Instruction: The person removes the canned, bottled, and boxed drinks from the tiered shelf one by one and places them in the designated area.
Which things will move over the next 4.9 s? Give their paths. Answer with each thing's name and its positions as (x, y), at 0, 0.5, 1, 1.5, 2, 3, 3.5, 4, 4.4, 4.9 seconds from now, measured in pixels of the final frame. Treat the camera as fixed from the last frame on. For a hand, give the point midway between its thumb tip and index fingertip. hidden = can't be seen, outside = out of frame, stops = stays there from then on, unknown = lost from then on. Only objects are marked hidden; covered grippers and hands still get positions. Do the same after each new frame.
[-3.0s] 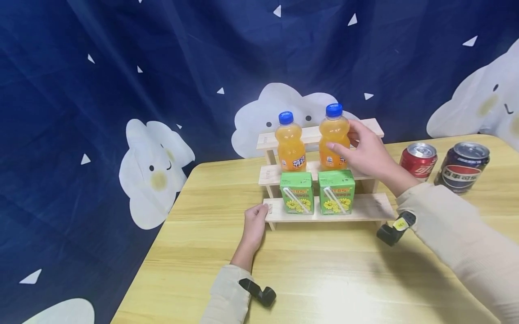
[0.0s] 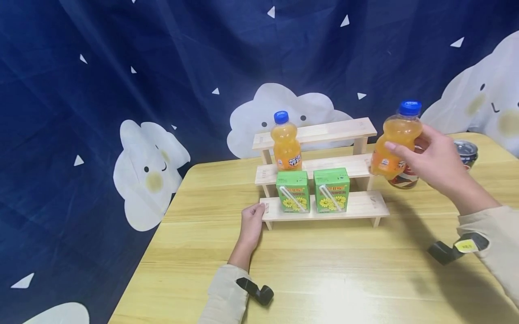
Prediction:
orange Fanta bottle with blue cap: (398, 141) (415, 148) (422, 162) (420, 169) (418, 175) (415, 178) stops
right hand: (393, 136) (410, 142) (420, 159) (420, 166) (418, 171) (417, 173) (420, 168) (427, 160) (434, 147) (416, 133)

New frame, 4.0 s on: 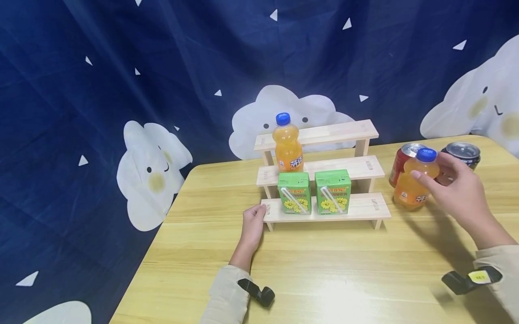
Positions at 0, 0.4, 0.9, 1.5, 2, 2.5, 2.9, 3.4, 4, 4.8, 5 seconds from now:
right hand: (429, 163) (436, 149) (418, 135) (386, 131) (349, 131) (320, 131) (307, 134) (296, 134) (285, 135) stops

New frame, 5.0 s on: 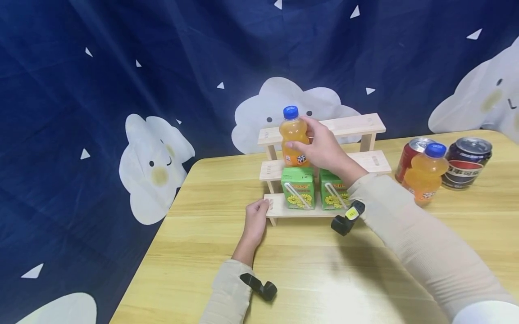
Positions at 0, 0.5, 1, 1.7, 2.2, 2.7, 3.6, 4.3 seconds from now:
orange Fanta bottle with blue cap: (294, 140) (306, 138) (324, 136) (345, 134) (362, 134) (376, 136) (418, 151) (434, 186)
right hand: (289, 131) (301, 129) (319, 126) (342, 124) (361, 122) (375, 125) (418, 145) (437, 178)

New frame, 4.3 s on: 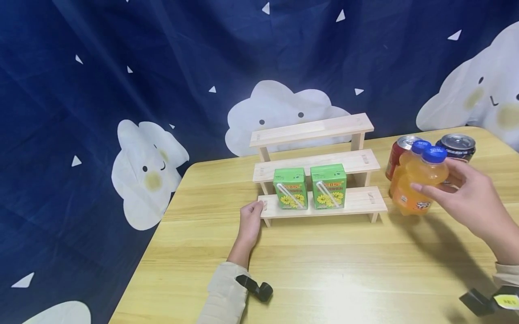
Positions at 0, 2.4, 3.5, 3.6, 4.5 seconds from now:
orange Fanta bottle with blue cap: (421, 182) (453, 172) stops
right hand: (423, 174) (456, 165) (444, 169) (435, 170) (347, 180)

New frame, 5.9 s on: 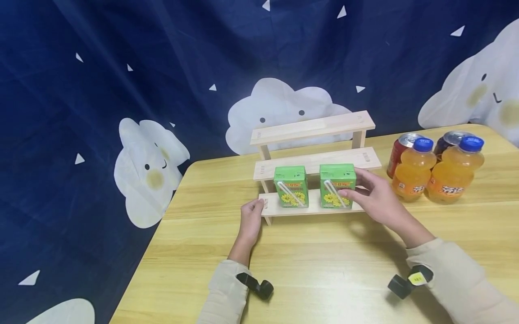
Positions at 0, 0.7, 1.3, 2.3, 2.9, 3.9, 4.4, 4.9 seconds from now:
green drink carton with straw: (337, 186) (357, 188) (387, 189) (416, 194) stops
right hand: (341, 181) (361, 184) (395, 185) (426, 190) (425, 194) (420, 175) (369, 179) (321, 183)

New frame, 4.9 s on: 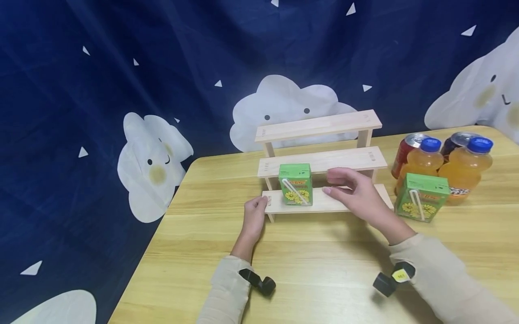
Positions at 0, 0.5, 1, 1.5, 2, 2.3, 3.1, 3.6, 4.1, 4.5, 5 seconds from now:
green drink carton with straw: (296, 184) (295, 184) (298, 185) (319, 189) (344, 191) (361, 194) (428, 227) (463, 232) (479, 222) (475, 213) (469, 206)
right hand: (326, 181) (304, 181) (303, 182) (323, 186) (350, 189) (367, 193) (436, 225) (475, 230) (493, 222) (486, 212) (481, 204)

